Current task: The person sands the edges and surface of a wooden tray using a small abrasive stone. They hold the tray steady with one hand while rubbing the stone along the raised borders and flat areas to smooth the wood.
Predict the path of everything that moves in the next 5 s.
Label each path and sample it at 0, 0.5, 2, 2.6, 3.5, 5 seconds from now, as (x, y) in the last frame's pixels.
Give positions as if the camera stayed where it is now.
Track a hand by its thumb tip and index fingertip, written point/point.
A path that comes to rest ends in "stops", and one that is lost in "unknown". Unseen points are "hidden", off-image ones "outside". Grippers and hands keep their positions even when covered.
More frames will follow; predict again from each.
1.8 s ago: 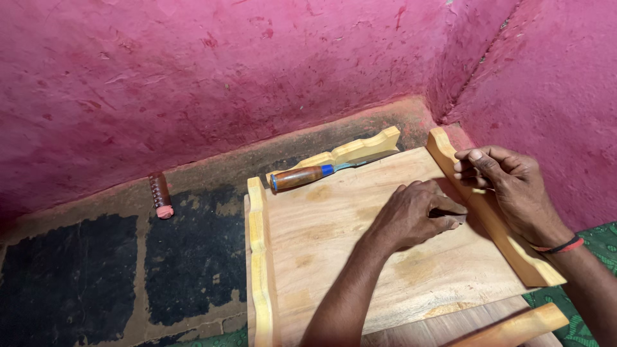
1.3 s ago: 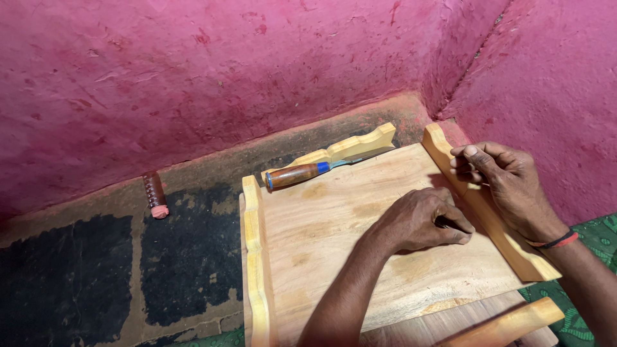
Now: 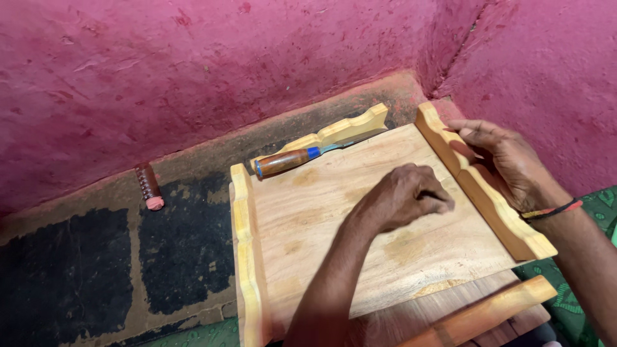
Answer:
small brown abrasive stone: (445, 204) (437, 179) (444, 184) (451, 197) (452, 202) (436, 178)
left hand: (448, 210)/(449, 203) (438, 189)/(438, 182) (440, 187)/(445, 185) (448, 198)/(450, 192) (451, 206)/(452, 201) (435, 186)/(443, 183)

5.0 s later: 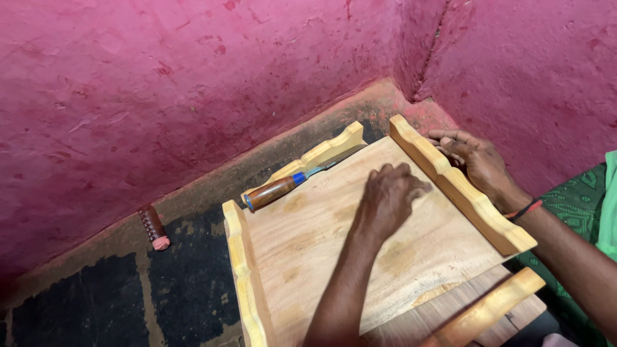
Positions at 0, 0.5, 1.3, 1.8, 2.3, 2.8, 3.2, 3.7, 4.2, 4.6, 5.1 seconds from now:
small brown abrasive stone: (423, 189) (438, 205) (428, 191) (427, 190) (429, 198) (420, 185) (428, 194) (439, 200) (427, 186) (426, 194) (423, 196)
left hand: (423, 196)/(431, 192) (427, 203)/(437, 204) (412, 192)/(430, 193) (408, 194)/(421, 192) (408, 198)/(423, 197) (407, 190)/(418, 192) (419, 197)/(431, 199) (421, 202)/(439, 205) (410, 193)/(423, 190) (414, 194)/(427, 196) (406, 199)/(423, 200)

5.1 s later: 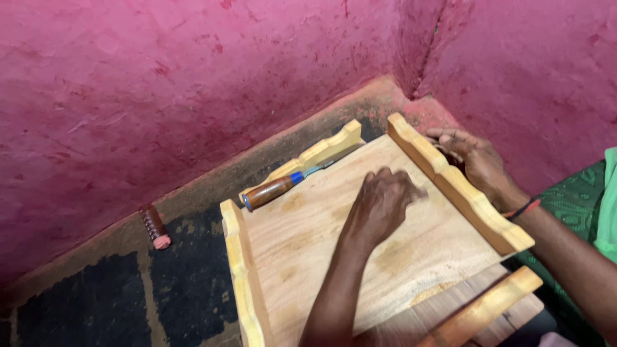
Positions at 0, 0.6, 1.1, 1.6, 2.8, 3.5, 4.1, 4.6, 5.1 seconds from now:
small brown abrasive stone: (420, 195) (413, 198) (402, 198) (419, 195) (435, 205) (423, 197) (420, 194) (418, 190) (427, 194)
left hand: (404, 197)/(421, 198) (397, 198)/(412, 202) (391, 198)/(405, 200) (407, 200)/(418, 198) (413, 211)/(433, 209) (434, 196)/(412, 199) (423, 190)/(421, 190) (412, 205)/(422, 191) (416, 202)/(431, 195)
right hand: (444, 139)/(428, 135) (440, 136)/(426, 133) (441, 137)/(430, 134) (441, 139)/(426, 136) (441, 138)/(427, 137) (439, 137)/(425, 136) (434, 143)/(420, 137) stops

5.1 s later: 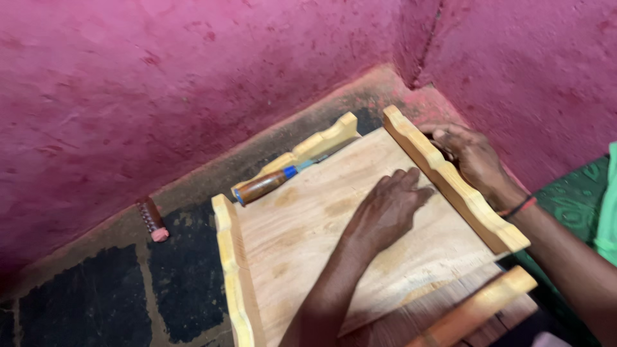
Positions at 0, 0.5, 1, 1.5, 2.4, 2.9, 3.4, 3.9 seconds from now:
small brown abrasive stone: (427, 191) (428, 192) (423, 194) (419, 198) (412, 196) (405, 197) stops
left hand: (415, 199)/(430, 191) (408, 201)/(428, 195) (402, 202)/(423, 197) (397, 207)/(419, 202) (387, 201)/(415, 198) (390, 205)/(409, 200) stops

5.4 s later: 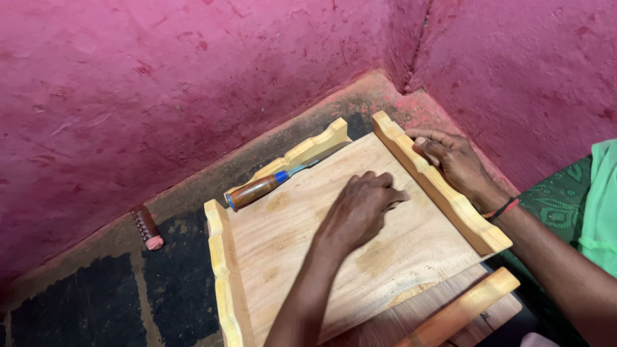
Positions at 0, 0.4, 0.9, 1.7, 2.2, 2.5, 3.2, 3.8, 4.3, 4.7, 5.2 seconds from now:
small brown abrasive stone: (401, 197) (397, 200) (393, 199) (406, 196) (407, 205) (419, 198) (405, 215) (415, 209) (419, 202) (412, 192) (417, 203)
left hand: (388, 200)/(406, 200) (386, 208)/(402, 203) (380, 206)/(398, 201) (397, 201)/(409, 200) (396, 211)/(410, 208) (399, 204)/(422, 201) (384, 220)/(407, 220) (387, 214)/(417, 210) (398, 212)/(420, 204) (391, 211)/(409, 201) (398, 211)/(416, 207)

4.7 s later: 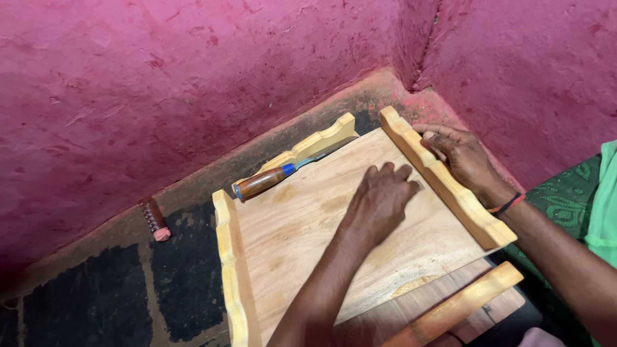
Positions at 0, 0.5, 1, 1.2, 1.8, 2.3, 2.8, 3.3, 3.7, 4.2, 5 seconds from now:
small brown abrasive stone: (416, 187) (421, 198) (424, 195) (420, 199) (417, 184) (423, 198) (424, 198) (411, 185) (412, 189) (418, 190) (406, 191)
left hand: (395, 205)/(414, 196) (402, 206)/(420, 203) (401, 207)/(422, 199) (400, 209)/(422, 202) (398, 201)/(417, 192) (399, 212)/(421, 203) (403, 211)/(424, 200) (396, 198)/(409, 192) (393, 201)/(411, 193) (398, 199)/(421, 194) (383, 198)/(412, 193)

